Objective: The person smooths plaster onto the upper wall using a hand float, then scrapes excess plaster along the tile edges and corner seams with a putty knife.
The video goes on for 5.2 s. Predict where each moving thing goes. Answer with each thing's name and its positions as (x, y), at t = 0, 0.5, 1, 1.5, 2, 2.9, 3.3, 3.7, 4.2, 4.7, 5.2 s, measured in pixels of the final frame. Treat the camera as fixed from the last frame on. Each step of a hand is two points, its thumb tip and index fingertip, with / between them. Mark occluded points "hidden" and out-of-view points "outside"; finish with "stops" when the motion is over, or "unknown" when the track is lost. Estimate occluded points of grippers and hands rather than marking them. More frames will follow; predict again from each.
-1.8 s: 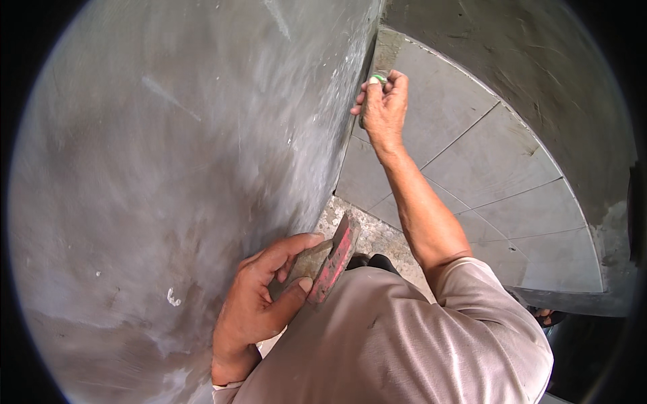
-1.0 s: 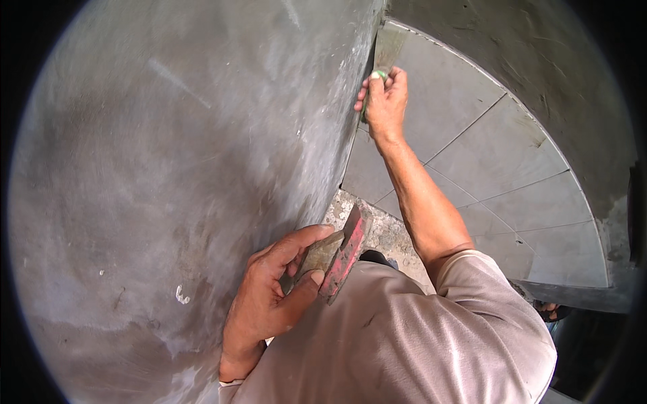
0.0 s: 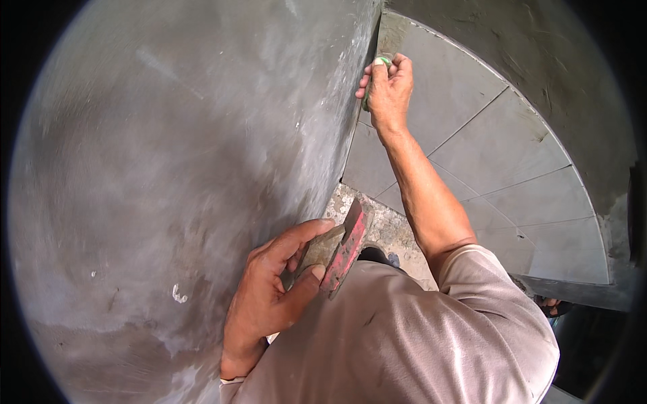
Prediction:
red rubber hand float: (344, 248) (342, 246) (335, 231) (384, 216) (332, 274) (345, 325) (343, 320) (360, 265) (371, 193) (394, 161) (391, 159)
green-handled putty knife: (382, 62) (358, 126) (395, 204) (427, 218) (398, 270) (361, 263) (368, 265) (382, 260) (433, 225) (464, 200) (469, 175)
left hand: (316, 273)/(325, 227) (316, 273)/(323, 228) (319, 255)/(318, 209) (371, 231)/(374, 198) (333, 280)/(328, 273) (342, 329)/(341, 326) (341, 324)/(340, 322) (352, 275)/(356, 263) (351, 204)/(366, 197) (362, 165)/(388, 154) (360, 163)/(391, 142)
right hand: (377, 63)/(385, 57) (353, 127)/(360, 121) (396, 193)/(383, 192) (435, 230)/(428, 211) (398, 268)/(396, 264) (362, 258)/(359, 258) (371, 262)/(368, 261) (390, 268)/(383, 257) (439, 241)/(432, 225) (467, 211)/(470, 186) (476, 192)/(473, 172)

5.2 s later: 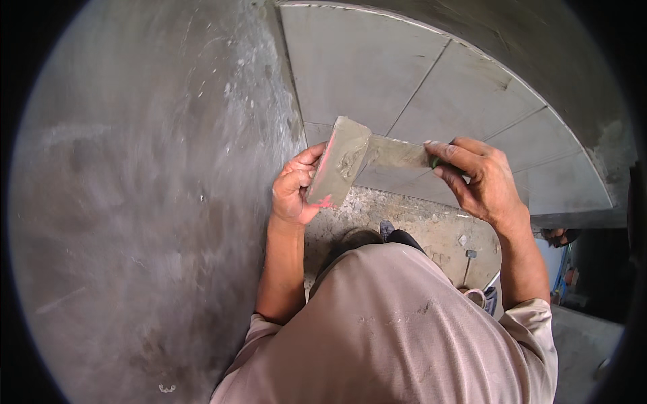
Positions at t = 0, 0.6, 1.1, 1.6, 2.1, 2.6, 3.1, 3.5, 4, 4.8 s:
red rubber hand float: (339, 163) (339, 193) (329, 193) (328, 195) (329, 198) (328, 198) (326, 186) (327, 193) (327, 194) (322, 188)
green-handled putty knife: (428, 158) (357, 107) (334, 70) (359, 86) (299, 70) (324, 131) (372, 181) (364, 139) (331, 79) (361, 179)
left hand: (306, 180)/(334, 143) (321, 201)/(333, 184) (313, 203)/(323, 187) (312, 201)/(321, 187) (315, 205)/(325, 192) (314, 205)/(322, 194) (306, 192)/(323, 180) (311, 202)/(324, 185) (311, 202)/(323, 187) (304, 197)/(317, 183)
right hand: (441, 173)/(432, 152) (373, 119)/(371, 101) (345, 77)/(343, 69) (370, 99)/(371, 90) (295, 75)/(303, 68) (325, 136)/(329, 129) (374, 181)/(374, 173) (368, 147)/(370, 139) (337, 87)/(341, 84) (367, 178)/(367, 173)

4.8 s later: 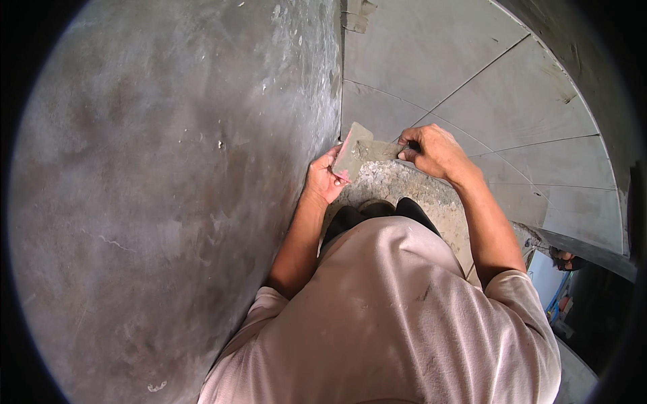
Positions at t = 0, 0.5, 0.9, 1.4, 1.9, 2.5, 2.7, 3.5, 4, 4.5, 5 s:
red rubber hand float: (352, 151) (353, 161) (351, 161) (351, 162) (354, 160) (354, 153) (356, 158) (353, 161) (356, 158) (354, 148) (364, 157)
green-handled putty knife: (399, 150) (391, 88) (386, 62) (392, 64) (394, 52) (404, 153) (409, 127) (424, 2) (400, 4) (411, 151) (427, 1)
left hand: (331, 157)/(348, 145) (336, 166)/(348, 154) (334, 167)/(347, 155) (333, 166)/(346, 154) (337, 165)/(350, 154) (333, 158)/(350, 144) (337, 163)/(350, 147) (337, 164)/(352, 149) (337, 163)/(352, 149) (332, 152)/(351, 139) (344, 161)/(360, 145)
right hand: (406, 151)/(407, 146) (393, 95)/(396, 91) (390, 71)/(393, 68) (392, 72)/(396, 68) (394, 61)/(400, 58) (407, 157)/(409, 149) (412, 136)/(415, 129) (429, 8)/(436, 10) (407, 11)/(414, 12) (419, 154)/(417, 145) (433, 12)/(440, 12)

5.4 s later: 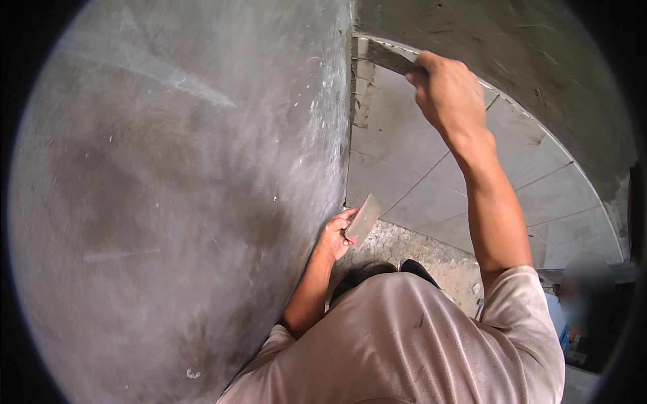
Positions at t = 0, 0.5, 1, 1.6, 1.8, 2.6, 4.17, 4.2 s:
red rubber hand float: (363, 219) (356, 208) (360, 216) (362, 217) (363, 219) (358, 241) (351, 261) (352, 261)
green-handled putty knife: (416, 69) (420, 172) (412, 155) (415, 102) (401, 93) (359, 94) (355, 151) (356, 155)
left hand: (346, 222)/(362, 209) (337, 213)/(353, 201) (342, 220)/(357, 205) (344, 220)/(358, 206) (346, 223)/(360, 210) (345, 242)/(355, 235) (339, 260)/(347, 256) (339, 260)/(347, 255)
right hand: (418, 75)/(425, 77) (429, 167)/(434, 163) (414, 171)/(417, 166) (412, 107)/(419, 105) (403, 101)/(412, 101) (354, 88)/(360, 95) (354, 150)/(359, 159) (354, 153)/(360, 162)

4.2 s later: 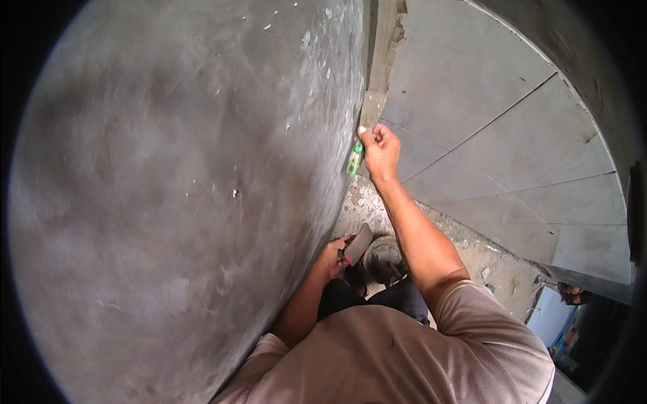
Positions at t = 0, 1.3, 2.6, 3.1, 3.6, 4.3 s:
red rubber hand float: (358, 244) (361, 219) (354, 249) (353, 249) (350, 248) (362, 223)
green-handled putty knife: (364, 130) (410, 228) (362, 131) (388, 125) (395, 118) (388, 242)
left hand: (343, 244)/(353, 237) (347, 233)/(352, 230) (341, 257)/(350, 245) (340, 256)/(348, 244) (338, 256)/(344, 242) (347, 239)/(355, 232)
right hand: (362, 128)/(369, 139) (411, 229)/(410, 231) (362, 132)/(369, 140) (391, 133)/(394, 129) (394, 122)/(398, 116) (389, 245)/(384, 248)

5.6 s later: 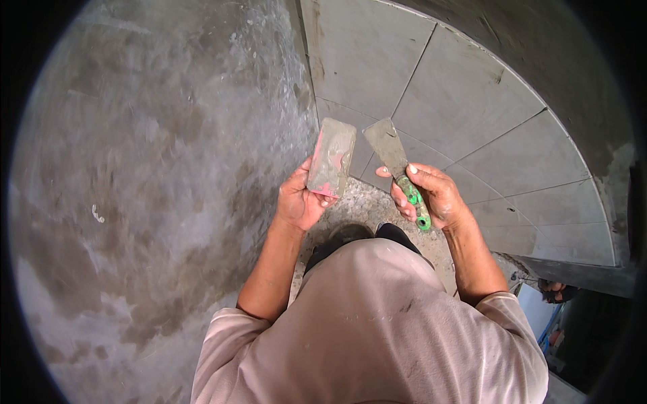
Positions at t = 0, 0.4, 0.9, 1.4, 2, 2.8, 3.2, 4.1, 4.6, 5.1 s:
red rubber hand float: (332, 158) (344, 149) (332, 153) (321, 161) (285, 217) stops
green-handled putty knife: (400, 174) (385, 176) (419, 164) (391, 149) (345, 77) (338, 85) (324, 94) (326, 102) (327, 124) (336, 92)
left hand: (310, 171)/(324, 151) (328, 167)/(337, 149) (311, 164)/(329, 141) (297, 174)/(317, 148) (268, 224)/(286, 204) (271, 222)/(289, 200) (270, 225)/(289, 202) (269, 228)/(290, 206) (268, 224)/(287, 199) (270, 224)/(288, 200)
right hand: (410, 164)/(382, 171) (387, 184)/(389, 160) (417, 172)/(414, 166) (396, 162)/(393, 143) (349, 83)/(349, 73) (336, 88)/(343, 82) (323, 96)/(328, 93) (326, 102)/(332, 100) (326, 123)/(333, 122) (334, 96)/(340, 92)

